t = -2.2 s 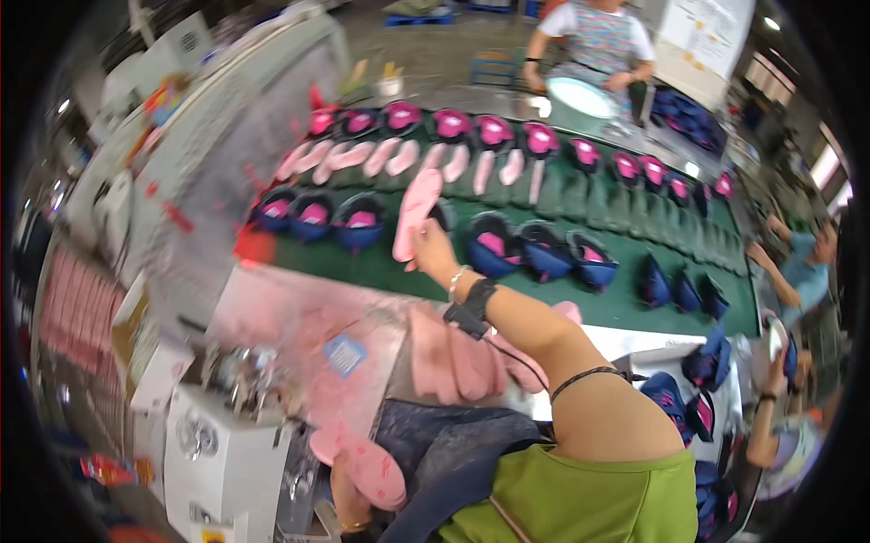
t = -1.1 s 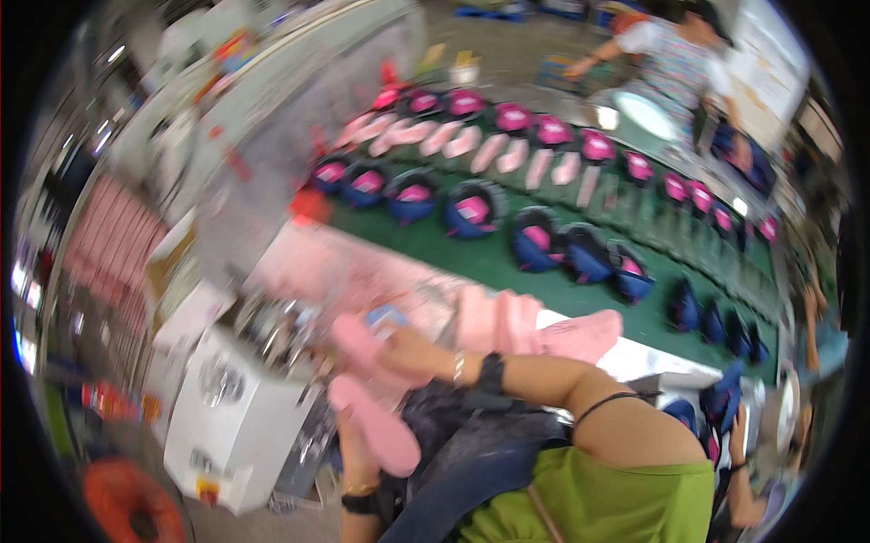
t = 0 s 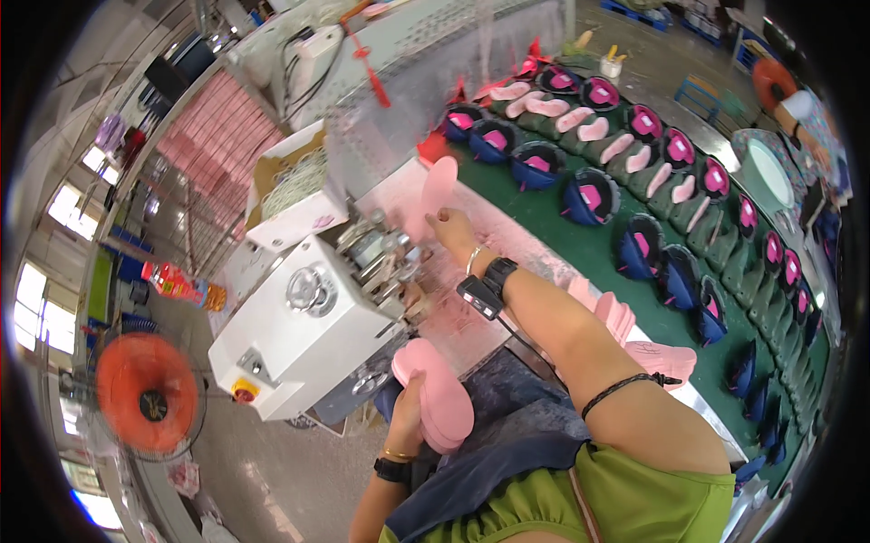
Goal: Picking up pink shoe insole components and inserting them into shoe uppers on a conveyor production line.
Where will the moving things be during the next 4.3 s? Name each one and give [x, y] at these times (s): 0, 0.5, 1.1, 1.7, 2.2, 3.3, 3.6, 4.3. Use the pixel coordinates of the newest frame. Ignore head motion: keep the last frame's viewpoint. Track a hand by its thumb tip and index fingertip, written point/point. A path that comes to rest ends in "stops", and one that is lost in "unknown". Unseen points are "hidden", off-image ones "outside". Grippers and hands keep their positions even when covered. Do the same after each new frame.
stack of pink insoles: [435, 394] [442, 382] [463, 382] [429, 407] [423, 401] [448, 391] [451, 390] [451, 379]
pink insole: [718, 227] [718, 227] [718, 227] [718, 227] [718, 227] [697, 213] stops
pink insole: [434, 195] [726, 251] [725, 242] stops
pink insole: hidden hidden [480, 349] [402, 241] [433, 202] [730, 250] stops
left hand: [419, 372]/[435, 373] [433, 367]/[449, 365] [464, 363]/[466, 352] [415, 384]/[443, 387] [409, 377]/[425, 377] [442, 375]/[463, 391] [441, 373]/[461, 383] [441, 353]/[458, 349]
right hand: [428, 218]/[436, 222] [708, 269]/[715, 263] [483, 347]/[492, 349] [435, 261]/[444, 250] [432, 219]/[439, 220] [673, 234]/[678, 224] [673, 229]/[681, 220] [465, 351]/[461, 348]

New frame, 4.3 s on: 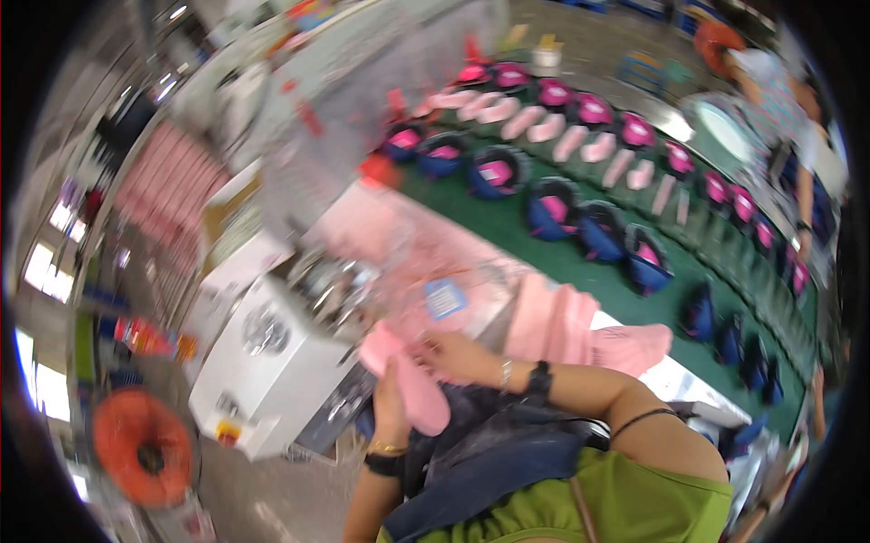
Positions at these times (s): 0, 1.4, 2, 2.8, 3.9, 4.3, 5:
stack of pink insoles: [409, 384] [402, 418] [426, 403] [409, 431] [425, 408] [438, 401] [411, 414]
pink insole: [404, 356] [490, 194] [690, 221] stops
pink insole: hidden hidden hidden [368, 300] [632, 199] [721, 233] [708, 230]
left hand: [393, 361]/[411, 355] [397, 397]/[414, 394] [418, 390]/[430, 385] [388, 409]/[417, 405] [399, 401]/[415, 398] [434, 391]/[444, 383] [387, 390]/[419, 385]
right hand: [415, 355]/[413, 353] [510, 209]/[511, 213] [625, 226]/[624, 218] [385, 282]/[392, 279] [582, 215]/[584, 218] [699, 241]/[706, 230] [431, 318]/[429, 300]

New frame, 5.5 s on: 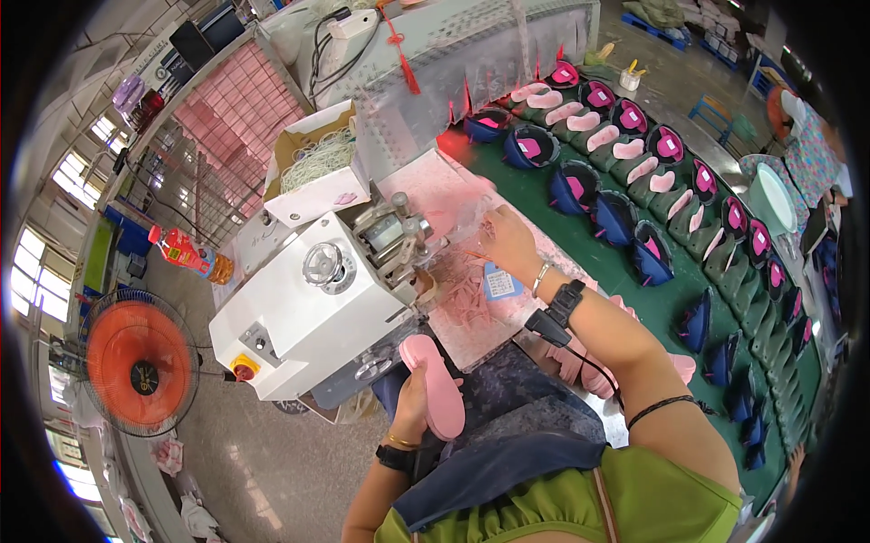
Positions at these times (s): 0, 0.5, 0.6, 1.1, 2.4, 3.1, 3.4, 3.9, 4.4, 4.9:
stack of pink insoles: [434, 386] [440, 385] [441, 384] [456, 370] [442, 396] [452, 391] [462, 381] [478, 373] [450, 389] [447, 397]
pink insole: [459, 231] [493, 179] [540, 176] [741, 289] [739, 276] stops
pink insole: hidden hidden hidden hidden [465, 230] [612, 196] [757, 297] stops
pink insole: hidden hidden hidden hidden hidden hidden hidden hidden [490, 285] [493, 258]
left hand: [424, 359]/[445, 365] [427, 365]/[443, 366] [431, 366]/[443, 365] [455, 354]/[467, 353] [431, 368]/[454, 372] [446, 371]/[460, 369] [464, 361]/[477, 360] [473, 362]/[481, 354] [430, 358]/[458, 363] [439, 372]/[459, 375]
right hand: [480, 237]/[485, 218] [470, 202]/[477, 204] [525, 196]/[528, 197] [735, 304]/[740, 303] [488, 239]/[501, 224] [594, 211]/[594, 216] [745, 312]/[749, 311] [576, 285]/[575, 279] [485, 278]/[491, 259] [505, 251]/[505, 242]

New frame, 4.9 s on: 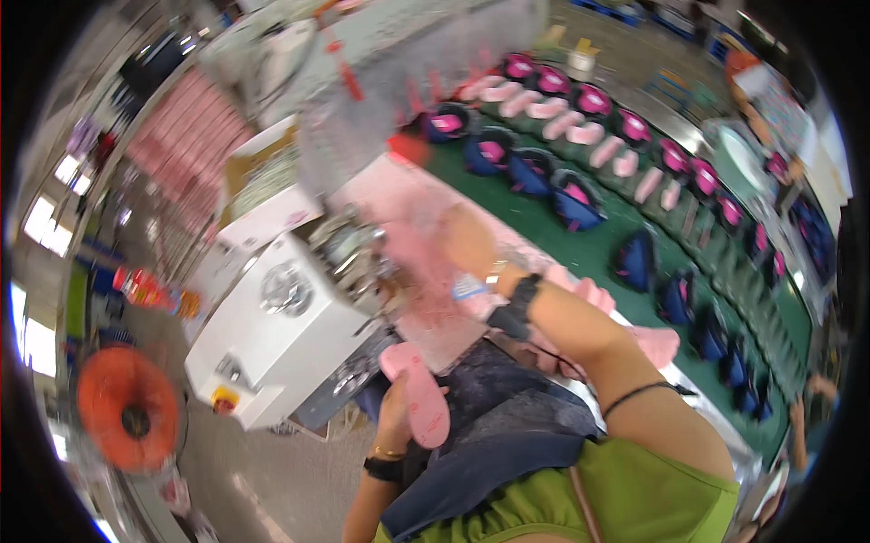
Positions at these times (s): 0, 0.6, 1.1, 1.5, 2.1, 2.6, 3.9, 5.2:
stack of pink insoles: [416, 394] [411, 393] [440, 377] [450, 360] [416, 405] [410, 407] [441, 392] [420, 409]
pink insole: [415, 251] [560, 166] [723, 253] [717, 243] stops
pink insole: hidden hidden hidden [474, 350] [395, 269] [392, 248] [731, 259] [731, 259]
pink insole: hidden hidden hidden hidden hidden hidden [472, 335] [438, 197]
left hand: [401, 371]/[423, 370] [396, 373]/[414, 374] [437, 360]/[446, 356] [449, 353]/[450, 339] [395, 382]/[424, 378] [397, 387]/[415, 382] [431, 365]/[435, 358] [406, 388]/[419, 384]
right hand: [437, 242]/[436, 234] [516, 190]/[516, 192] [713, 266]/[720, 258] [497, 322]/[504, 316] [414, 255]/[421, 247] [400, 244]/[414, 245] [458, 353]/[455, 340] [419, 223]/[425, 226]

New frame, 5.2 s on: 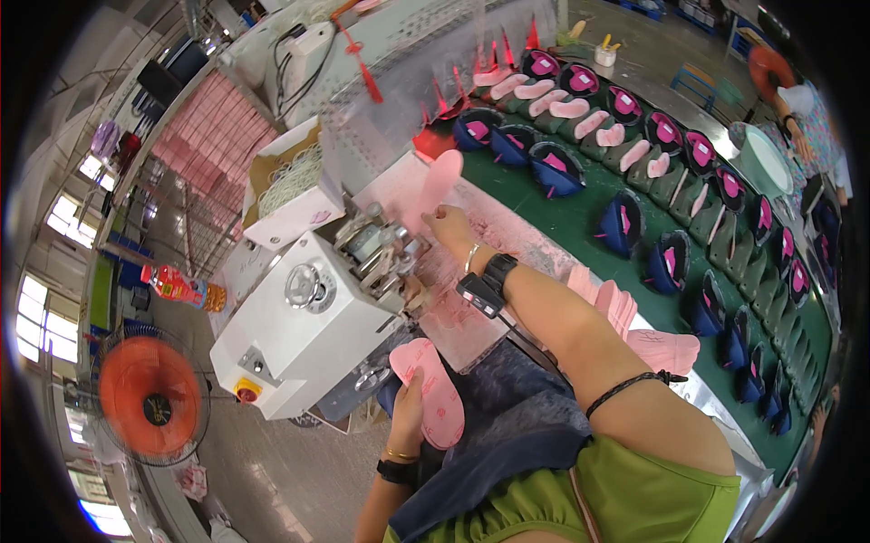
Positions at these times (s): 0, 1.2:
stack of pink insoles: [430, 392] [475, 374]
pink insole: [435, 189] [752, 250]
left hand: [416, 372]/[429, 369] [472, 350]/[475, 342]
right hand: [426, 217]/[432, 220] [486, 341]/[496, 337]

